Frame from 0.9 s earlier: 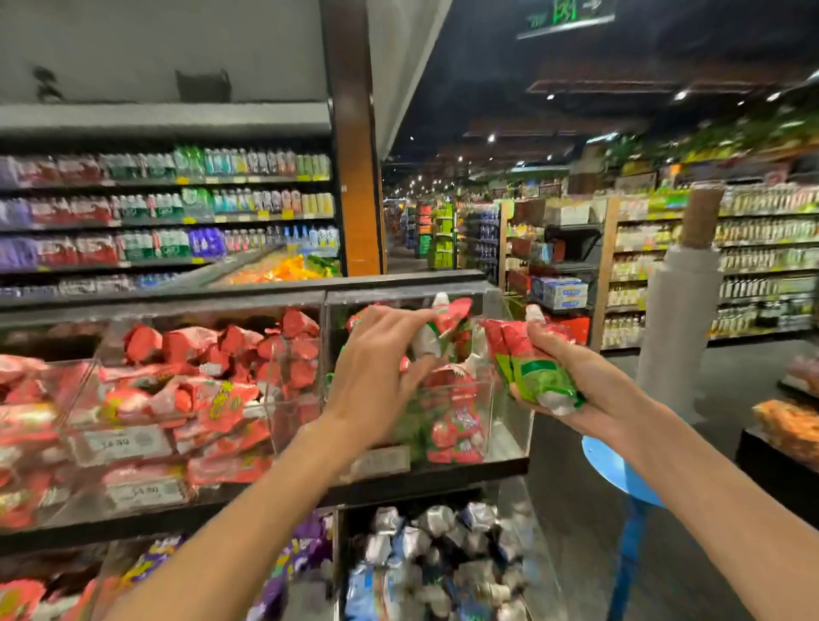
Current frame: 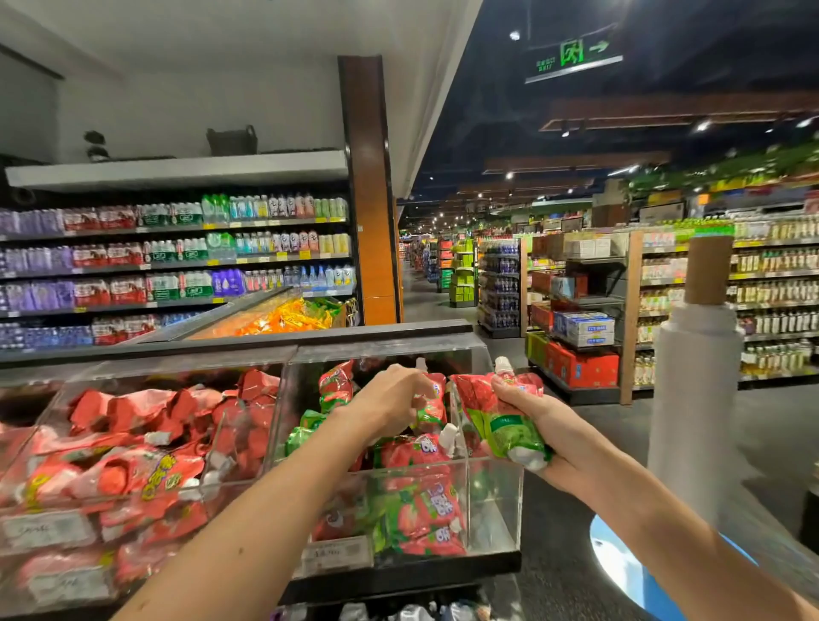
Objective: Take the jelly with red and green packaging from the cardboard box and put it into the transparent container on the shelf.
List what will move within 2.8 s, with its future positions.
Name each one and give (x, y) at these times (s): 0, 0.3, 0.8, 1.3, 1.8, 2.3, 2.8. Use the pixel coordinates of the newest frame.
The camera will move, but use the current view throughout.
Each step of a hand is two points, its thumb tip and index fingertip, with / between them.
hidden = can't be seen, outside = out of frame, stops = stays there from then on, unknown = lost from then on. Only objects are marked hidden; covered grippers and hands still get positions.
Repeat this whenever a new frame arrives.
red and green jelly pouch: (429, 399) (399, 397) stops
red and green jelly pouch: (337, 387) (337, 387) (334, 358) (371, 401) (372, 403) (380, 389) hidden
bunch of red and green jelly pouches: (504, 415) (472, 404) (443, 357) (451, 388) (443, 398) (443, 405) (396, 355)
left hand: (411, 403)/(434, 395) (429, 385)/(435, 392) (343, 344)/(315, 323) (354, 376)/(362, 374) (347, 404)/(357, 401) (382, 369)/(371, 374) (380, 367)/(385, 353)
right hand: (489, 385)/(474, 405) (465, 379)/(447, 389) (420, 331)/(418, 341) (431, 383)/(432, 386) (425, 395)/(429, 390) (425, 392)/(426, 398) (387, 342)/(392, 342)

